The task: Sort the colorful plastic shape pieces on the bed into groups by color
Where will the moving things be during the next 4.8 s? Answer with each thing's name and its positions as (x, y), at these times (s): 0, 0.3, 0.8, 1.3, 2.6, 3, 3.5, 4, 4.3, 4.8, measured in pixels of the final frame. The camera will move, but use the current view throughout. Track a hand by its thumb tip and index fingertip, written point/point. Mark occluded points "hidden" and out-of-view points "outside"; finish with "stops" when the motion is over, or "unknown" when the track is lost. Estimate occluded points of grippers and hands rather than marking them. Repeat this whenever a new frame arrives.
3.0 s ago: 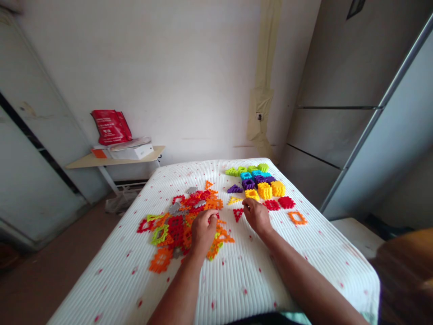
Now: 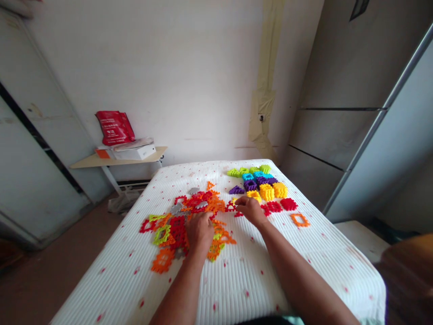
red triangle piece: (231, 207) (240, 210) (240, 212) (241, 211) (245, 212) stops
left hand: (207, 221)/(213, 215) (207, 221)/(213, 215) (207, 221)/(213, 215) (207, 220)/(213, 215) (200, 217)/(207, 206) (195, 215)/(202, 206) (194, 214)/(199, 203) (196, 214)/(200, 205) (198, 212)/(203, 206) (209, 212)/(209, 204)
right hand: (239, 208)/(235, 205) (248, 207)/(243, 207) (245, 215)/(242, 210) (250, 210)/(244, 206) (242, 210)/(236, 208) (223, 213)/(216, 215) (220, 209)/(216, 209) (212, 208)/(211, 209) (223, 201)/(220, 204) (223, 212)/(218, 215)

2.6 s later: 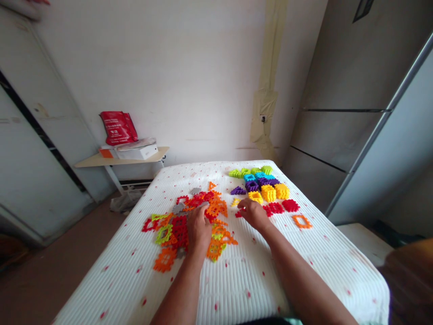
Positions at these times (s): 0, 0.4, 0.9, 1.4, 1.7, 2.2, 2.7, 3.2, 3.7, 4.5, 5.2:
orange square frame piece: (302, 221) (302, 221) (302, 221) (302, 221) (302, 221) (302, 221) (298, 222) (294, 223) (276, 224) (282, 226) (282, 226)
orange square lattice piece: hidden hidden hidden hidden hidden (216, 209) (218, 208) (221, 208) (226, 215) (228, 217) (300, 221)
left hand: (202, 217)/(208, 206) (197, 215)/(204, 206) (196, 214)/(201, 204) (198, 214)/(202, 205) (200, 212)/(205, 206) (211, 212)/(211, 204) (210, 211)/(209, 205) (213, 211)/(211, 205) (222, 216)/(218, 215) (223, 216)/(220, 219) (211, 211)/(209, 210)
right hand: (243, 211)/(237, 209) (225, 214)/(218, 215) (221, 210)/(218, 210) (213, 208)/(213, 209) (225, 201)/(221, 204) (225, 213)/(220, 216) (290, 215)/(289, 217) (296, 227)/(298, 222) (267, 228)/(267, 221) (227, 226)/(229, 217) (302, 225)/(305, 223)

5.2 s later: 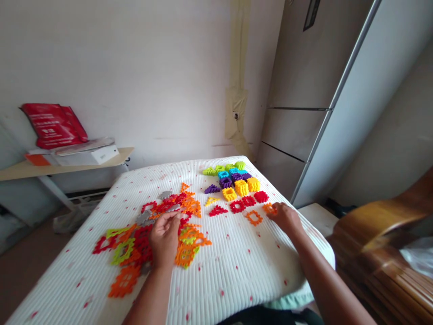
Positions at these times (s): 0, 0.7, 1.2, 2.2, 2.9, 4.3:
red square frame piece: hidden hidden hidden (169, 192) (197, 212) (230, 202)
left hand: (180, 215)/(177, 215) (161, 214)/(159, 213) (167, 201)/(169, 202) (167, 200)/(169, 198) (193, 222)/(196, 204) (191, 216)/(188, 207)
right hand: (271, 213)/(273, 211) (249, 203)/(249, 204) (204, 230)/(210, 235) (201, 239)/(207, 242) (209, 218)/(206, 212) (229, 206)/(232, 200)

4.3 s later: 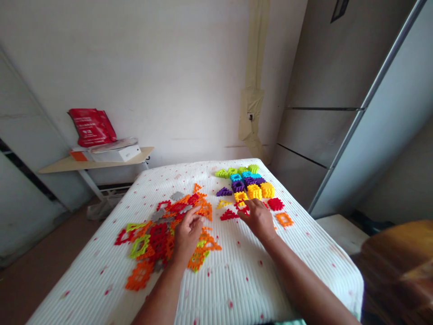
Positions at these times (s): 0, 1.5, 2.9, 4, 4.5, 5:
red square frame piece: (242, 207) (246, 211) hidden (249, 212) stops
red square lattice piece: hidden hidden (195, 203) (260, 199) (262, 206) (261, 206)
left hand: (202, 219)/(200, 209) (187, 210)/(192, 208) (189, 204)/(190, 198) (204, 215)/(202, 204) (204, 215)/(203, 206) (203, 216)/(203, 207)
right hand: (241, 212)/(243, 205) (244, 209)/(247, 210) (232, 216)/(230, 214) (261, 204)/(264, 198) (263, 210)/(267, 207) (260, 209)/(266, 208)

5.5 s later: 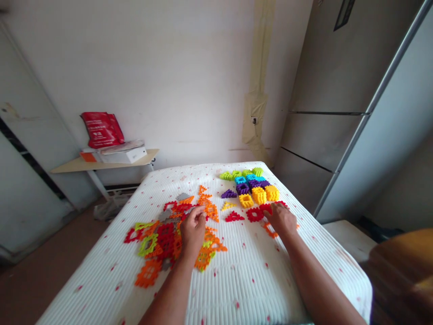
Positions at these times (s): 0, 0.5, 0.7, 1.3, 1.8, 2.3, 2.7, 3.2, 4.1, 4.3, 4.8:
orange square frame piece: hidden hidden hidden hidden hidden (213, 211) (223, 215) (226, 219) (267, 222) (270, 227) (270, 228)
left hand: (203, 214)/(204, 208) (192, 213)/(197, 210) (192, 215)/(196, 211) (193, 220)/(196, 219) (195, 215)/(199, 212) (209, 216)/(212, 214) (220, 220)/(221, 210) (214, 218)/(221, 214) stops
right hand: (266, 211)/(271, 212) (263, 205)/(264, 207) (260, 205)/(261, 209) (260, 204)/(260, 208) (259, 205)/(258, 210) (243, 213)/(238, 208) (230, 217)/(226, 210) (225, 228)/(227, 212) (267, 228)/(270, 224) (272, 232)/(276, 229) (272, 233)/(276, 232)

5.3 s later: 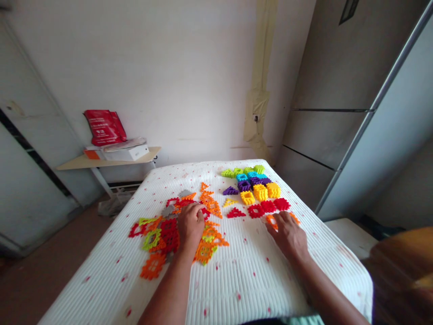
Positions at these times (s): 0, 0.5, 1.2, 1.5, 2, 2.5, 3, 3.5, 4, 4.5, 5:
orange square lattice piece: (211, 203) (211, 203) (207, 197) (210, 211) (213, 211) (230, 212) (291, 216) stops
left hand: (199, 211)/(205, 207) (188, 209)/(193, 201) (191, 207)/(195, 202) (206, 210)/(207, 204) (210, 212)/(207, 211) (215, 211)/(212, 208) (208, 208)/(207, 205) (201, 210)/(204, 207) (208, 215)/(216, 211) (208, 215)/(213, 215) (207, 217)/(210, 214)
right hand: (271, 222)/(273, 222) (213, 204)/(216, 199) (212, 205)/(213, 197) (219, 219)/(213, 208) (214, 219)/(218, 205) (231, 219)/(232, 206) (293, 219)/(296, 216) (290, 221)/(295, 222) (254, 207)/(255, 208) (228, 227)/(231, 232) (228, 225)/(233, 231)

